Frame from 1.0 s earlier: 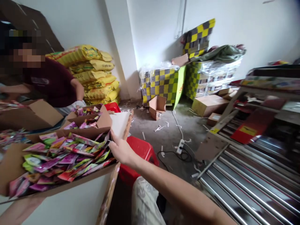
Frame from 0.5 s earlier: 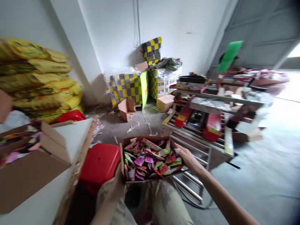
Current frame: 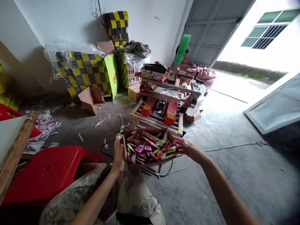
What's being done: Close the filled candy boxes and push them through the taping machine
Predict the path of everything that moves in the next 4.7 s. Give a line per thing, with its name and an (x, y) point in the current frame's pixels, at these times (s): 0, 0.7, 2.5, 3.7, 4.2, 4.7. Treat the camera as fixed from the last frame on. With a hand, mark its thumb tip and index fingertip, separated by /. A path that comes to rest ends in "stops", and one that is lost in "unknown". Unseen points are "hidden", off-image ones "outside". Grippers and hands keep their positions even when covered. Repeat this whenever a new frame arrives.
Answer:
cardboard box of candy packets: (150, 148) (148, 151) (152, 151) (154, 149) (155, 117) hidden
left hand: (122, 145)/(118, 134) (151, 158)/(150, 145) (139, 131)/(144, 130) (151, 142)/(150, 133) (131, 165)/(130, 158) outside
right hand: (178, 142)/(171, 138) (157, 153)/(159, 153) (156, 140)/(160, 131) (148, 165)/(152, 147) (153, 129)/(154, 119) unknown

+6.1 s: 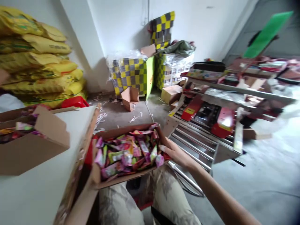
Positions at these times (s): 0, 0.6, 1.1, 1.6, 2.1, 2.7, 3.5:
cardboard box of candy packets: (127, 154) (194, 162) (189, 164) (190, 160) (200, 159) (204, 165) (206, 163)
right hand: (160, 146)/(154, 133) (255, 175)/(249, 170) (213, 169)/(213, 169) (210, 162)/(209, 163) (222, 158)/(229, 152) (213, 155)/(215, 140) (213, 153)/(212, 132)

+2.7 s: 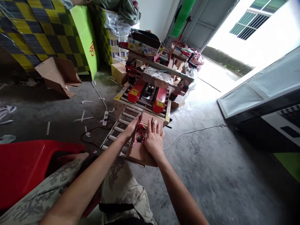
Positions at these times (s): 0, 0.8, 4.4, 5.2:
right hand: (148, 133)/(149, 120) (147, 132)/(146, 112) unknown

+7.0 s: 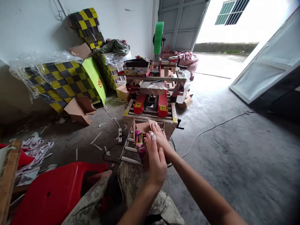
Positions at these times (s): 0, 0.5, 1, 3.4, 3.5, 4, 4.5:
cardboard box of candy packets: hidden hidden hidden hidden hidden (118, 160) (149, 139)
left hand: (159, 150)/(155, 136) (145, 134)/(141, 126) (148, 137)/(147, 128) unknown

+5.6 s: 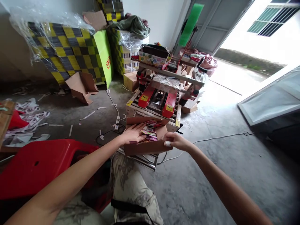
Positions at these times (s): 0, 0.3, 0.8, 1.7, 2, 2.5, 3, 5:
cardboard box of candy packets: (146, 137) (144, 143) (144, 146) (146, 146) (148, 146) (147, 146) (151, 137) hidden
left hand: (144, 138)/(148, 131) (141, 150)/(143, 137) (150, 140)/(150, 143) (145, 134)/(147, 133) (145, 136)/(149, 131) (150, 133)/(152, 123) (153, 129)/(153, 121) unknown
right hand: (164, 144)/(163, 142) (160, 135)/(159, 131) (161, 136)/(160, 132) (152, 144)/(155, 132) (149, 145)/(153, 134) (152, 144)/(155, 134) (151, 144)/(154, 130) outside

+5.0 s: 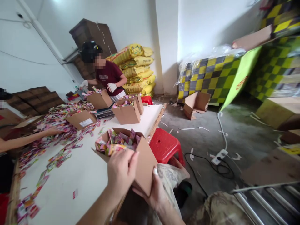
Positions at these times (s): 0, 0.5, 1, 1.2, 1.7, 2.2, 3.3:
cardboard box of candy packets: (127, 156) (285, 212) outside outside outside outside outside
left hand: (136, 153)/(134, 161) outside unknown

